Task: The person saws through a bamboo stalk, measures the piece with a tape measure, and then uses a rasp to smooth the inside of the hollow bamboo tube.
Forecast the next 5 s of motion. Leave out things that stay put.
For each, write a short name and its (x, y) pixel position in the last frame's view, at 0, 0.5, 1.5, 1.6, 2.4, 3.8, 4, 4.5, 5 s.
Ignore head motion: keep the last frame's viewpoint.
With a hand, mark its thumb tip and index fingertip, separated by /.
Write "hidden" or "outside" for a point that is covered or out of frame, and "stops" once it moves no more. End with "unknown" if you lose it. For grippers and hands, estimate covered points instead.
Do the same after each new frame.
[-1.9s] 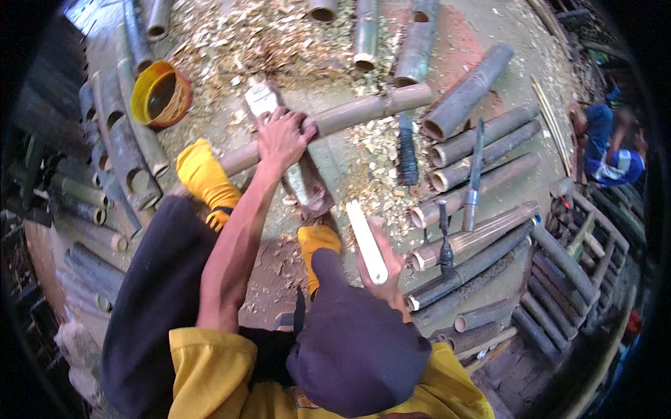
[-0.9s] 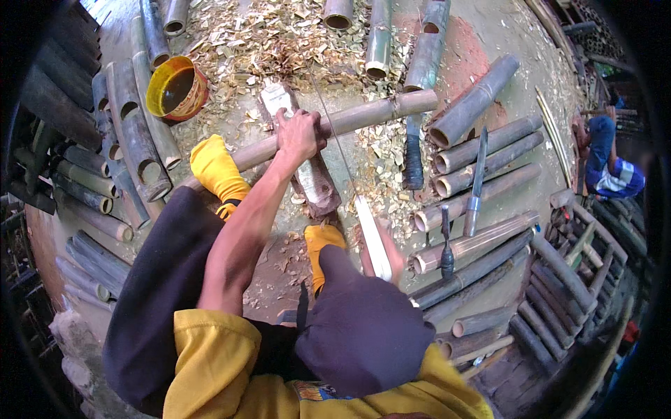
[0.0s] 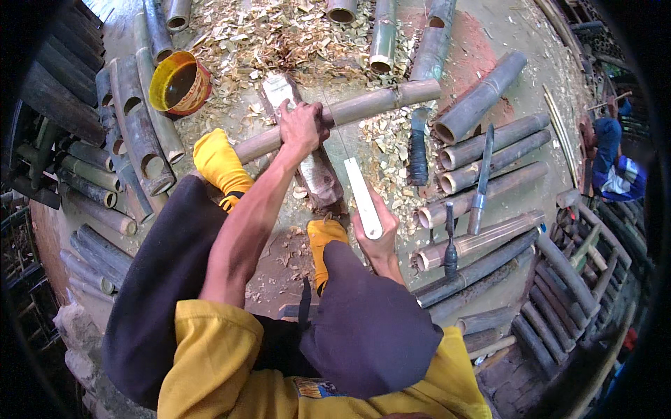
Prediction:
hand saw with white handle: (350, 161) (352, 165) (353, 157) (368, 189) (358, 149) (380, 252) (339, 126) (376, 230) (525, 219)
long tan bamboo stalk: (312, 122) (313, 120) (319, 118) (322, 116) (322, 118) (313, 119) (311, 120) (262, 139) (267, 139)
left hand: (324, 130)/(318, 113) (323, 131)/(316, 113) (316, 131)/(313, 119) (320, 129)/(317, 117) (324, 129)/(319, 110) (311, 125)/(311, 114) (314, 123)/(314, 112) (309, 120)/(305, 110) (260, 103)/(276, 65)
right hand: (357, 214)/(369, 185) (360, 214)/(368, 191) (356, 207)/(363, 185) (363, 220)/(371, 199) (363, 205)/(370, 180) (380, 276)/(389, 257) (349, 185)/(359, 158) (373, 272)/(388, 252) (505, 255)/(521, 240)

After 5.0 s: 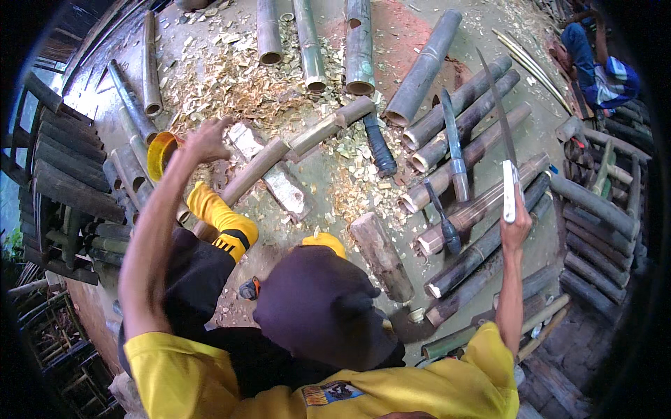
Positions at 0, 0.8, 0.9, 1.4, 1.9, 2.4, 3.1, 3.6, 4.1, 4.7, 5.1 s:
hand saw with white handle: (510, 162) (488, 172) stops
long tan bamboo stalk: (243, 182) (240, 188) (239, 187) (229, 151) (223, 157) (202, 161) (201, 140) (214, 167) (254, 166) stops
short tan bamboo tube: (331, 126) (331, 126) (331, 126) (291, 125) (275, 154) (345, 141) (360, 131) (344, 116) (291, 69) stops
orange and black tape measure: (250, 289) (250, 289) (250, 289) (250, 289) (250, 289) (250, 289) (250, 289) (250, 289) (250, 289) (247, 294) (223, 218)
left hand: (227, 157)/(229, 123) (252, 196)/(244, 170) (255, 192)/(249, 168) (228, 178)/(235, 152) (185, 101)/(194, 100) (161, 157)/(166, 153) (200, 119)/(199, 109) (175, 140)/(181, 139) (214, 186)/(226, 188) (259, 299)/(243, 286) (244, 244)/(236, 223)
right hand: (507, 209)/(516, 186) (374, 150)/(353, 127) (342, 137)/(319, 123) (280, 140)/(277, 101) (247, 122)/(258, 117) (341, 93)/(344, 100) (353, 94)/(365, 91) (313, 79)/(333, 84) (313, 182)/(321, 169) (305, 202)/(306, 183) (233, 245)/(227, 211)

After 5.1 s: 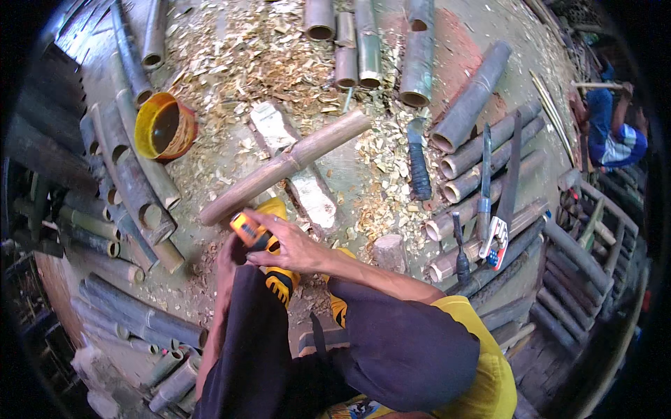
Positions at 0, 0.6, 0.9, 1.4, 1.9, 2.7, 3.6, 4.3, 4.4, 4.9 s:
orange and black tape measure: (250, 230) (275, 223) (290, 186) (311, 157) (338, 144) stops
knife with black wrapped handle: (417, 159) (417, 159) (417, 159) (417, 159) (417, 159) (417, 159) (410, 197) (329, 209) (327, 208) (314, 204)
left hand: (261, 255)/(249, 225) (220, 229)/(223, 227) (209, 210)/(213, 209) (238, 185)/(226, 162) (318, 153)/(319, 137) (315, 160)/(321, 136) (311, 155)/(327, 133) stops
right hand: (251, 259)/(246, 213) (304, 223)/(286, 203) (321, 187)/(301, 165) (333, 159)/(319, 140) (348, 151)/(339, 133) (346, 158)/(340, 130) (400, 201)/(408, 191) (330, 226)/(331, 204) (328, 227)/(328, 205) (318, 223)/(319, 201)

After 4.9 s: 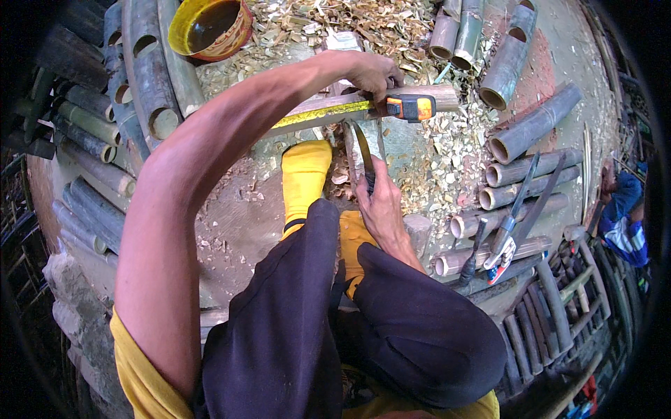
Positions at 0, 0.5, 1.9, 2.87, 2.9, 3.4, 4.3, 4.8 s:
orange and black tape measure: (411, 107) (410, 108) (410, 109) (409, 107) (407, 106) (381, 100) (403, 214) (441, 236)
knife with black wrapped handle: (366, 160) (364, 156) (363, 154) (460, 166) (461, 163) (469, 171) (462, 186) (462, 186)
left hand: (374, 107)/(396, 89) (375, 109)/(397, 90) (373, 107)/(395, 92) (376, 104)/(388, 85) (376, 101)/(384, 84) (356, 97)/(349, 93) (382, 218)/(386, 198) (300, 122)/(311, 91)
right hand: (362, 180)/(370, 158) (361, 175)/(368, 154) (359, 175)/(367, 158) (449, 184)/(469, 162) (452, 181)/(472, 160) (454, 181)/(475, 172) (400, 223)/(411, 202) (438, 241)/(454, 230)

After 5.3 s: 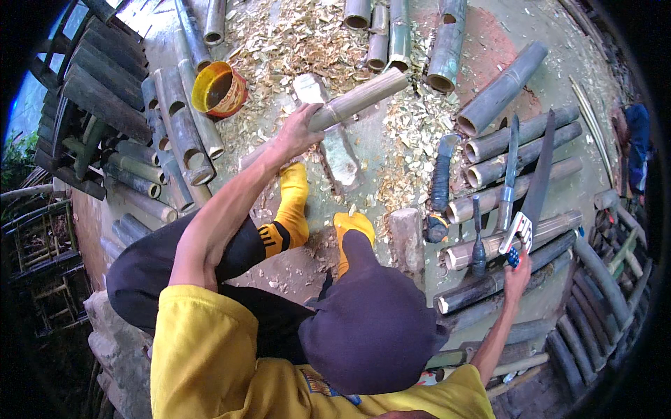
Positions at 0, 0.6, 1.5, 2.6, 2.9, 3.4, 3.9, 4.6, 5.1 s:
hand saw with white handle: (527, 214) (524, 211) (375, 169) (367, 193) (354, 161) (347, 133) (350, 135) (378, 259) (374, 259)
long tan bamboo stalk: (323, 118) (339, 110) (353, 111) (349, 110) (349, 110) (352, 110) stops
left hand: (321, 135)/(321, 106) (345, 128)/(338, 101) (342, 114)/(339, 110) (340, 114)/(335, 109) (341, 116)/(336, 109) (344, 116)/(339, 111) (349, 132)/(341, 109) (350, 128)/(342, 116) (347, 130)/(342, 117)
right hand: (509, 267)/(523, 247) (500, 254)/(509, 240) (378, 238)/(395, 206) (375, 251)/(384, 217) (365, 222)/(369, 183) (356, 192)/(361, 154) (360, 196)/(363, 162) (384, 312)/(393, 283) (381, 308)/(390, 281)

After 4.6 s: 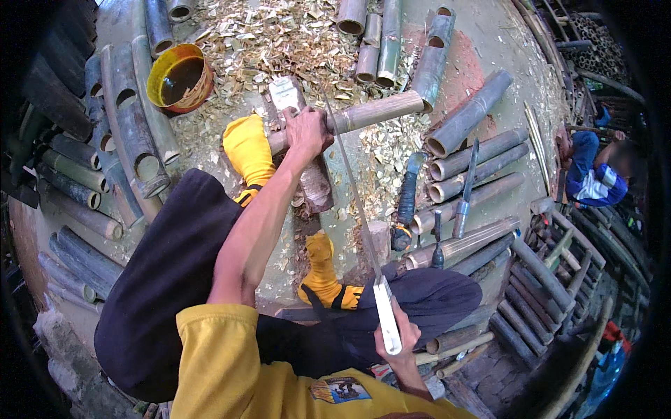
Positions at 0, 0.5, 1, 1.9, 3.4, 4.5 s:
hand saw with white handle: (380, 278) (376, 278) (383, 274) (369, 236) (363, 196) (367, 227)
right hand: (384, 321)/(393, 296) (381, 318)/(391, 295) (387, 316)/(396, 294) (373, 289)/(386, 261) (369, 251)/(379, 225) (371, 275)/(383, 250)

